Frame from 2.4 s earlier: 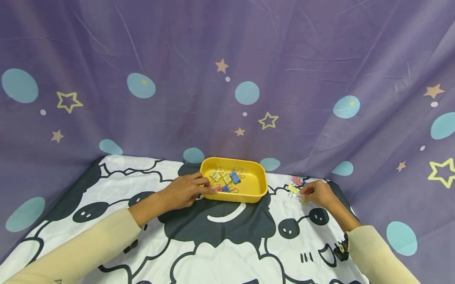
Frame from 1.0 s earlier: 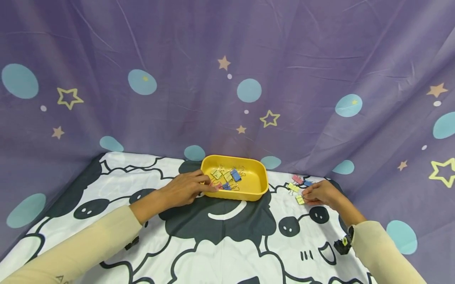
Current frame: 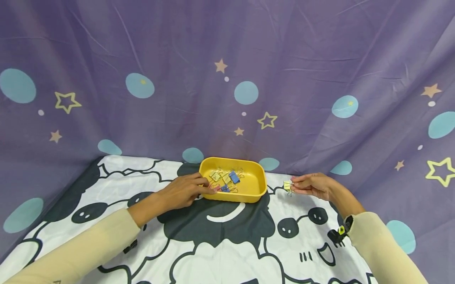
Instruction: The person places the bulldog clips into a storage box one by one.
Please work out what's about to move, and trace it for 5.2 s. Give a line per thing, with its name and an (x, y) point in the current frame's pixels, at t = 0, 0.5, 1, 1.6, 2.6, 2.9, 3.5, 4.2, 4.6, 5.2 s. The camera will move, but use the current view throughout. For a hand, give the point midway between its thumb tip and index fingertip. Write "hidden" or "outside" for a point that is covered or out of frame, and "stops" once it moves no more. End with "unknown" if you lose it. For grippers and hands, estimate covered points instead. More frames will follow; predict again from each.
yellow bulldog clip: (287, 186) (276, 179) (263, 174) (253, 179) (234, 187) stops
right hand: (287, 184) (276, 177) (264, 171) (252, 173) (239, 179) (242, 178) (256, 175) (268, 178) (280, 183) (289, 188)

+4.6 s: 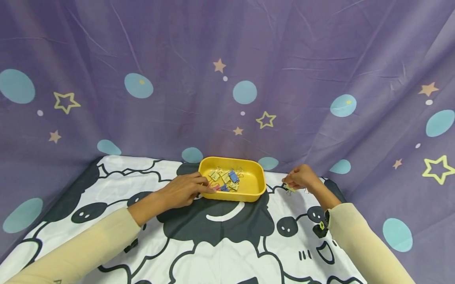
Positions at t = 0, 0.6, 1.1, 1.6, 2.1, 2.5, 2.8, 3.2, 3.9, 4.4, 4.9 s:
yellow bulldog clip: (291, 188) (291, 188) (288, 187) (286, 185) (284, 184) (278, 175) (275, 170) (268, 164) (253, 165) (249, 172) (243, 175)
right hand: (279, 182) (288, 187) (288, 186) (287, 185) (285, 181) (282, 172) (278, 169) (273, 163) (257, 162) (250, 165) (244, 168)

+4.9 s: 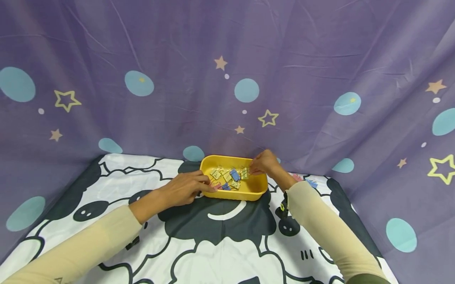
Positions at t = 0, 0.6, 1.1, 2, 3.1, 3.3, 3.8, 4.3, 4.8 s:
blue bulldog clip: (311, 184) (311, 184) (311, 184) (311, 184) (310, 183) (313, 185) (317, 183) (315, 177) (304, 171)
right hand: (245, 167) (256, 163) (270, 162) (294, 171) (311, 183) (313, 185) (320, 181) (318, 175) (307, 167)

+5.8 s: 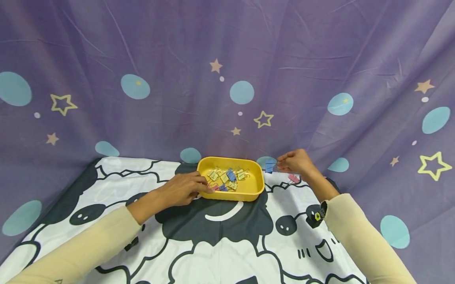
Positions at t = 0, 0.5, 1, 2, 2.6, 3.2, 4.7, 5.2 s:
blue bulldog clip: (269, 166) (254, 171) (253, 181) (242, 188) stops
right hand: (273, 162) (258, 165) (249, 173) (246, 177) (264, 169) (283, 172) (288, 176) (287, 177)

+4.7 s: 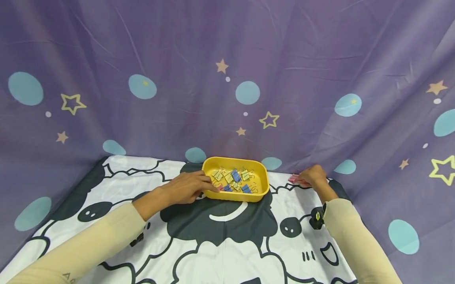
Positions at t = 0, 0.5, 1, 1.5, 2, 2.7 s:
pink bulldog clip: (294, 179) (293, 179) (294, 174) (282, 168) (266, 166) hidden
right hand: (294, 177) (292, 179) (292, 174) (283, 165) (266, 162) unknown

